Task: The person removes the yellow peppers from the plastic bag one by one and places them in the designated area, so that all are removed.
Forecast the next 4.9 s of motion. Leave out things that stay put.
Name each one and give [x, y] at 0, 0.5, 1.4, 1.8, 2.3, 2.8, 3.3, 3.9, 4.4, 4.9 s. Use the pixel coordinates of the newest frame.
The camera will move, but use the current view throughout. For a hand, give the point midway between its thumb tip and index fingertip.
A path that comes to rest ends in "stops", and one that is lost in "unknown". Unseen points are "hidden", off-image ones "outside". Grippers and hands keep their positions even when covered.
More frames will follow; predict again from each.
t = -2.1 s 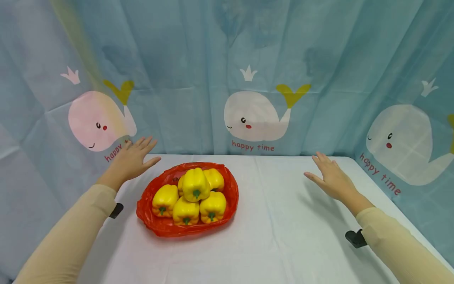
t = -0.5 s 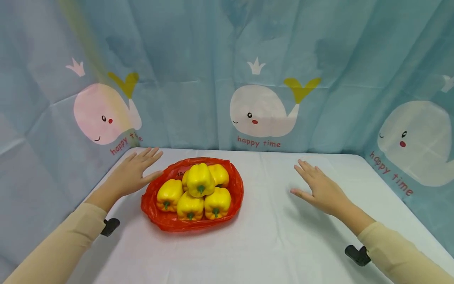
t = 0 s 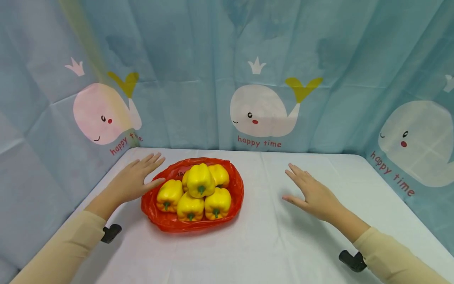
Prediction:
yellow bell pepper: [201, 181] [201, 181] [201, 181] [201, 181] [201, 181] [201, 181] [201, 181] [200, 180] [204, 181] [223, 182]
right hand: [281, 185] [272, 188] [241, 186] [230, 183] [217, 182] [208, 180] [206, 178] [203, 176] [207, 177] [227, 180]

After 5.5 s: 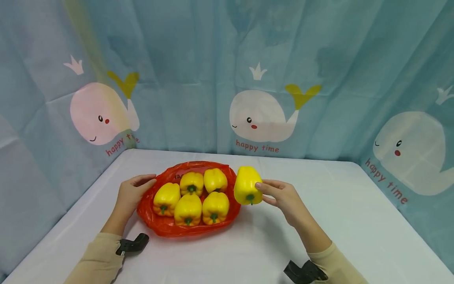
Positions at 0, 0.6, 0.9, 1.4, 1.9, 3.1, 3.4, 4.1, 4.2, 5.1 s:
yellow bell pepper: [248, 185] [262, 185] [270, 184] [278, 177] [277, 182] stops
right hand: [253, 184] [267, 183] [274, 181] [282, 176] [282, 181] [283, 183] [284, 183] [286, 182] [287, 181] [299, 164]

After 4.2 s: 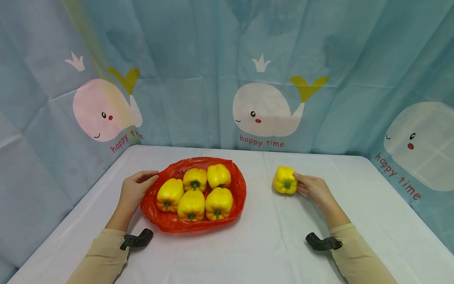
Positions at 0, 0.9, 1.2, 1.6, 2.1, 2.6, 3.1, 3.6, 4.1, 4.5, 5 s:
right hand: [292, 177] [305, 160] [283, 167] [261, 178] [237, 187] [218, 194] [212, 196] [210, 198] [209, 200] [209, 199] [214, 191]

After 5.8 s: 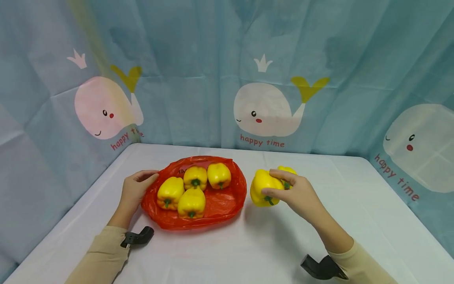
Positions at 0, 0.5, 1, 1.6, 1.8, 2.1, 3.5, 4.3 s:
yellow bell pepper: [266, 189] [287, 185] [307, 181] [319, 181] stops
right hand: [261, 180] [284, 177] [303, 173] [317, 172] [319, 172] [320, 173] [317, 175] [320, 164]

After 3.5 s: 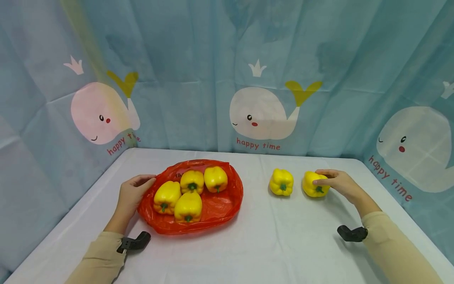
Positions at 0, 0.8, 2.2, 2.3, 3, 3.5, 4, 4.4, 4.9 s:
right hand: [312, 176] [315, 166] [250, 177] [245, 178] [210, 195] [198, 203] [190, 208] [191, 210] [187, 207]

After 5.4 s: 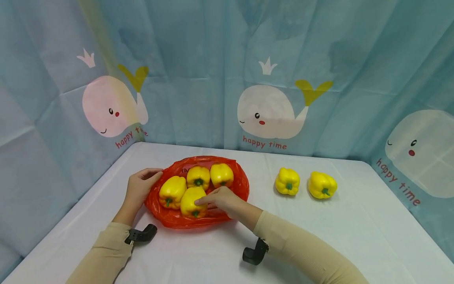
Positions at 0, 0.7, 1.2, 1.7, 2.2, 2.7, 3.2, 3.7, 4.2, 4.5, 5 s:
yellow bell pepper: [194, 203] [195, 202] [196, 201] [208, 194] [231, 188] [252, 187] [272, 186] [288, 187] [303, 187] [313, 186] [331, 181]
right hand: [192, 204] [194, 202] [196, 199] [210, 190] [234, 185] [255, 185] [277, 184] [292, 186] [308, 186] [318, 186] [340, 182]

